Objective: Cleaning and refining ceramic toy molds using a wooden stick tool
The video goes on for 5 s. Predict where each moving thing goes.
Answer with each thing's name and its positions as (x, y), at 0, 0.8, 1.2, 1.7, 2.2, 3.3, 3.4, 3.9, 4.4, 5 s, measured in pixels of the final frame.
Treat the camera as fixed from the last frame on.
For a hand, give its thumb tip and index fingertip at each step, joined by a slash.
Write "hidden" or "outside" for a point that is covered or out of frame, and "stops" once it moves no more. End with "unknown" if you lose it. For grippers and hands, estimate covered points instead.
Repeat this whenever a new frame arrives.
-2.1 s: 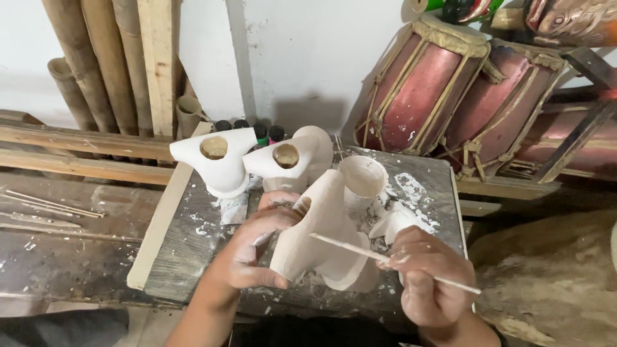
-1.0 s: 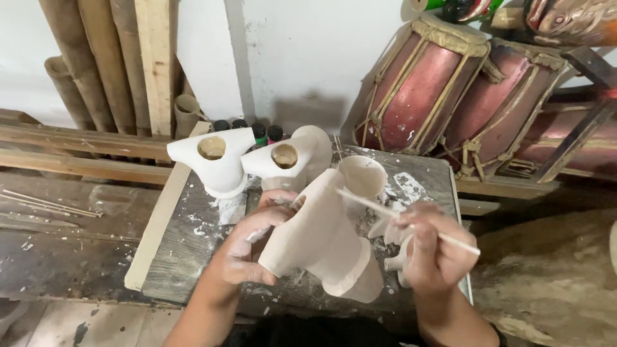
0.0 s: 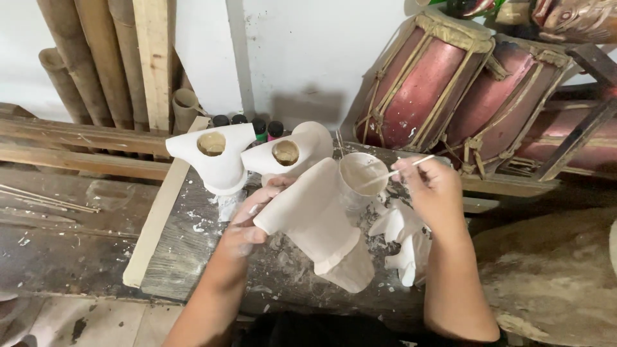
off-white torso-shaped toy mold: (316, 224) (308, 235) (310, 238) (311, 232) (312, 239) (306, 237) (305, 237) (296, 241) (292, 237) (302, 234)
thin wooden stick brush: (395, 173) (397, 211) (393, 223) (402, 198) (407, 199) (400, 209) (400, 212) (393, 217) (387, 230) (386, 236)
left hand: (257, 237)/(281, 190) (234, 240)/(266, 201) (237, 243)/(270, 202) (241, 240)/(272, 201) (241, 249)/(271, 204) (237, 237)/(267, 198) (238, 236)/(266, 197) (227, 244)/(244, 218) (227, 242)/(240, 218) (239, 238)/(249, 209)
right hand: (401, 161)/(395, 166) (423, 222)/(412, 219) (424, 234)/(405, 229) (429, 210)/(414, 208) (431, 210)/(409, 206) (426, 222)/(408, 214) (424, 228)/(410, 219) (415, 235)/(404, 224) (410, 247)/(393, 238) (412, 251)/(396, 243)

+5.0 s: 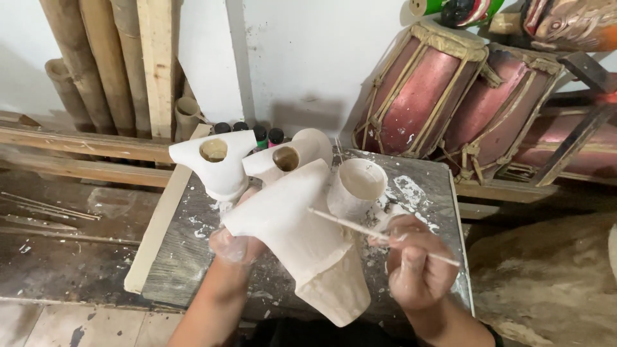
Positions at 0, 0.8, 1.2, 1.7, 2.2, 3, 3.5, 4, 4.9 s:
off-white torso-shaped toy mold: (302, 236) (310, 229) (311, 226) (306, 224) (307, 223) (313, 229) (309, 222) (308, 222) (319, 227)
thin wooden stick brush: (384, 237) (396, 216) (385, 244) (394, 232) (384, 255) (363, 201) (387, 255) (381, 257) (379, 186)
left hand: (240, 240)/(250, 212) (241, 248)/(266, 200) (249, 251)/(268, 199) (240, 248)/(260, 198) (247, 248)/(264, 194) (246, 262)/(277, 195) (250, 250)/(267, 199) (251, 249)/(272, 199) (308, 270)/(309, 230)
right hand: (409, 251)/(394, 244) (421, 228)/(409, 220) (410, 262)/(407, 246) (412, 243)/(399, 236) (412, 267)/(400, 259) (393, 180)/(384, 197) (410, 267)/(402, 258) (402, 267)/(395, 266) (366, 186)/(371, 196)

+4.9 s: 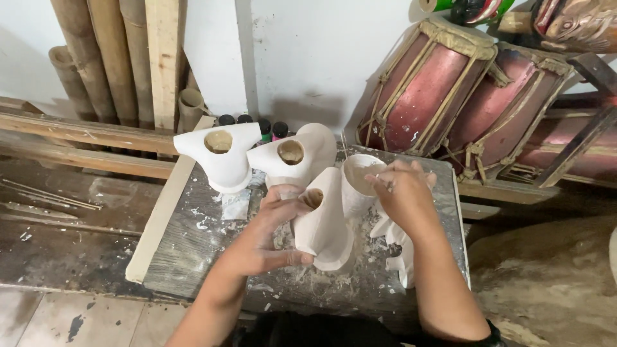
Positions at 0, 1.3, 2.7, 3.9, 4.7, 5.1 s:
off-white torso-shaped toy mold: (325, 222) (309, 201) (310, 196) (310, 196) (305, 195) (303, 194)
thin wooden stick brush: (385, 183) (393, 172) (356, 228) (354, 226) (351, 238) (362, 227)
left hand: (313, 264)/(315, 225) (267, 226)/(272, 188) (258, 225)/(268, 177) (261, 227)/(270, 177) (252, 227)/(265, 179) (251, 225)/(262, 180)
right hand: (371, 183)/(376, 193) (406, 157)/(398, 168) (423, 244)/(398, 243) (420, 250)/(397, 247) (414, 268)/(388, 257) (423, 255)/(402, 257)

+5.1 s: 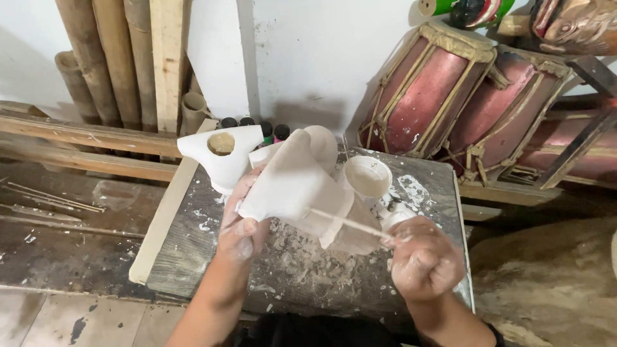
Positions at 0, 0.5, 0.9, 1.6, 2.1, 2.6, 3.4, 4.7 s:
off-white torso-shaped toy mold: (305, 195) (306, 196) (305, 193) (302, 199) (307, 204) (309, 212) (308, 219) (305, 215)
thin wooden stick brush: (362, 227) (362, 230) (353, 240) (360, 238) (374, 212) (381, 204) (372, 198) (394, 246)
left hand: (253, 226)/(264, 181) (252, 225)/(263, 179) (254, 223)/(266, 179) (246, 226)/(261, 181) (247, 230)/(263, 182) (247, 235)/(268, 186) (247, 230)/(276, 177) (240, 236)/(262, 185)
right hand: (423, 254)/(403, 257) (423, 262)/(400, 256) (414, 271)/(387, 257) (425, 271)/(399, 260) (434, 243)/(414, 232) (420, 197)/(411, 197) (389, 178)/(388, 193) (406, 246)/(396, 255)

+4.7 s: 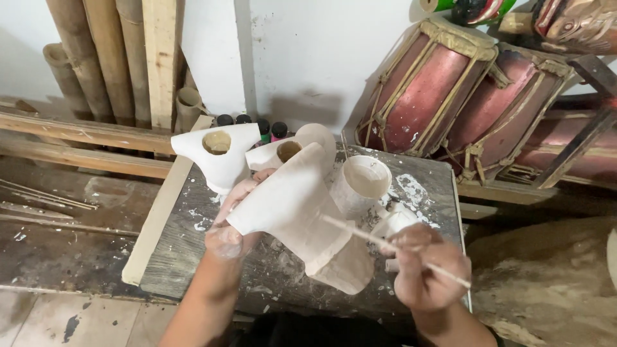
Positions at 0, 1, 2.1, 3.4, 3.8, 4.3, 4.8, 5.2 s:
off-white torso-shaped toy mold: (304, 217) (310, 213) (331, 207) (321, 195) (330, 199) (333, 214) (316, 231) (321, 249)
thin wooden stick brush: (395, 250) (392, 243) (415, 231) (399, 254) (420, 220) (412, 265) (422, 219) (396, 249)
left hand: (237, 239)/(260, 186) (246, 236)/(265, 185) (271, 206)/(292, 165) (262, 218)/(280, 171) (270, 225)/(287, 173) (274, 239)/(291, 187) (279, 268)/(287, 221) (299, 298)/(303, 252)
right hand: (407, 249)/(397, 259) (401, 245)/(402, 253) (418, 228)/(421, 241) (408, 255)/(389, 254) (433, 222)/(414, 218) (425, 272)/(402, 263) (432, 219)/(411, 225) (403, 245)/(399, 247)

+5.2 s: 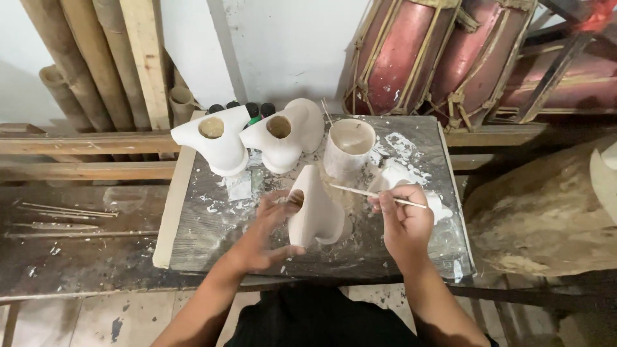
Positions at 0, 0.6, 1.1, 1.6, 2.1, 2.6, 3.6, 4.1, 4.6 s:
off-white torso-shaped toy mold: (317, 209) (305, 209) (304, 206) (308, 205) (300, 194) (285, 180) (300, 170) (295, 165) (299, 163)
thin wooden stick brush: (379, 197) (358, 213) (385, 169) (354, 141) (388, 150) (368, 147) (370, 202) (378, 192) (354, 208)
left hand: (304, 252)/(302, 214) (299, 234)/(278, 215) (288, 242)/(275, 210) (261, 246)/(272, 204) (247, 237)/(255, 187) (229, 213)/(240, 173) (245, 188)/(261, 158) (241, 185)/(256, 155) (246, 179)/(257, 153)
right hand: (383, 192)/(381, 195) (355, 210)/(355, 217) (396, 163)/(397, 166) (347, 143)/(354, 146) (373, 147)/(373, 143) (379, 152)/(381, 145) (392, 215)/(377, 210) (396, 205)/(384, 199) (370, 224)/(357, 216)

